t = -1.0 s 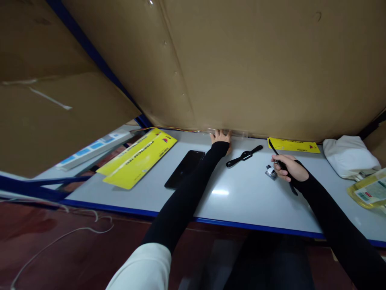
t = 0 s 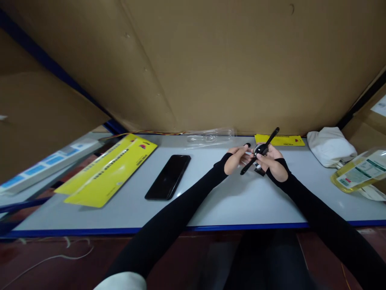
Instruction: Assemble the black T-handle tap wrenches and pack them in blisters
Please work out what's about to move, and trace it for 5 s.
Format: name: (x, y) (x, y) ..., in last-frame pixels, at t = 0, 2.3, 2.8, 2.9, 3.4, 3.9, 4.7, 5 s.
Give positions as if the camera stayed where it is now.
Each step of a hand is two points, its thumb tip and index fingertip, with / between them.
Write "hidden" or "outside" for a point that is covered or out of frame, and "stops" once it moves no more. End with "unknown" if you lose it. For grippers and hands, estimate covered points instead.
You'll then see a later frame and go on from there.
black tap wrench handle: (261, 150) (251, 155) stops
right hand: (256, 156)/(259, 145) (258, 163)/(255, 163) (257, 161)/(253, 163) (259, 158)/(256, 165) (258, 163)/(253, 163) (258, 164)/(256, 167) (259, 162)/(256, 159) (258, 164)/(256, 166)

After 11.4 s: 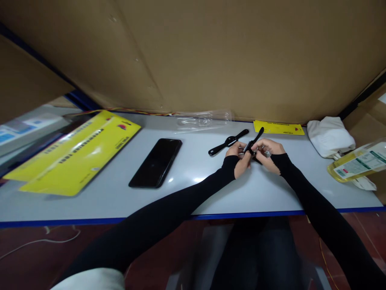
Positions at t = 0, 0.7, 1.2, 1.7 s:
black tap wrench handle: (250, 145) (248, 141) (265, 146) (231, 136)
left hand: (253, 152)/(248, 150) (247, 147)/(246, 143) (259, 152)/(262, 151) (227, 137)/(229, 137)
right hand: (256, 153)/(253, 151) (255, 141)/(257, 144) (259, 134)/(261, 148) (253, 150)/(261, 154)

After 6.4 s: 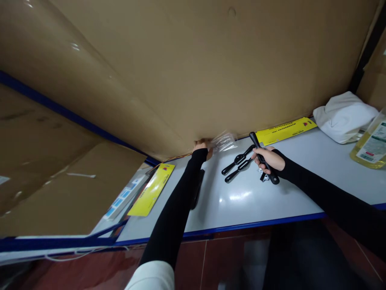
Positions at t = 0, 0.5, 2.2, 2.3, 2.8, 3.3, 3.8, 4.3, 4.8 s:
black tap wrench handle: (263, 159) (262, 161) (251, 163) stops
clear plastic blister: (216, 141) (219, 142) (215, 151) stops
left hand: (212, 149)/(211, 143) (212, 147)/(215, 140) (256, 162)/(253, 167) (255, 162)/(251, 166) stops
right hand: (253, 150)/(254, 156) (252, 154)/(253, 159) (247, 157)/(253, 149) (249, 160)/(252, 148) (253, 167)/(254, 165) (257, 167)/(254, 163) (260, 164)/(258, 167) (256, 165)/(253, 167) (257, 165)/(254, 167)

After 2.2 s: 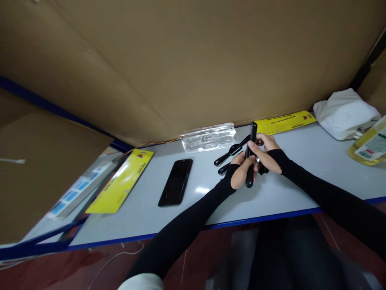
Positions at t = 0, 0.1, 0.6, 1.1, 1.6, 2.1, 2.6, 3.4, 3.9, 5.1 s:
right hand: (247, 148)/(254, 139) (249, 151)/(253, 138) (253, 159)/(253, 157) (256, 159)/(254, 155) (260, 157)/(258, 159) (256, 157)/(253, 158) (258, 157)/(254, 159) (258, 157)/(256, 157) (259, 157)/(255, 160) (256, 159)/(252, 154)

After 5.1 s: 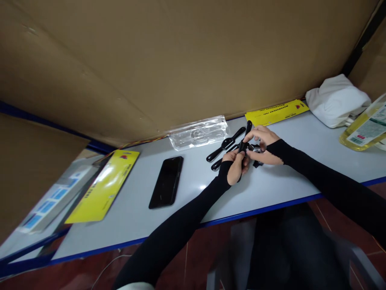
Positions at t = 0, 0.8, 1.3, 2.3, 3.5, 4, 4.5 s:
black tap wrench handle: (244, 146) (244, 145) (244, 145) (244, 145) (241, 145) (260, 144) (217, 128)
left hand: (250, 150)/(245, 157) (250, 150)/(246, 157) (250, 149)/(247, 155) (250, 150)/(246, 157) (243, 150)/(243, 153) (258, 153)/(256, 135) (217, 128)/(220, 132)
right hand: (249, 151)/(245, 147) (252, 151)/(248, 153) (254, 150)/(250, 153) (252, 150)/(247, 151) (247, 143)/(247, 142) (249, 132)/(252, 140) (248, 131)/(264, 142)

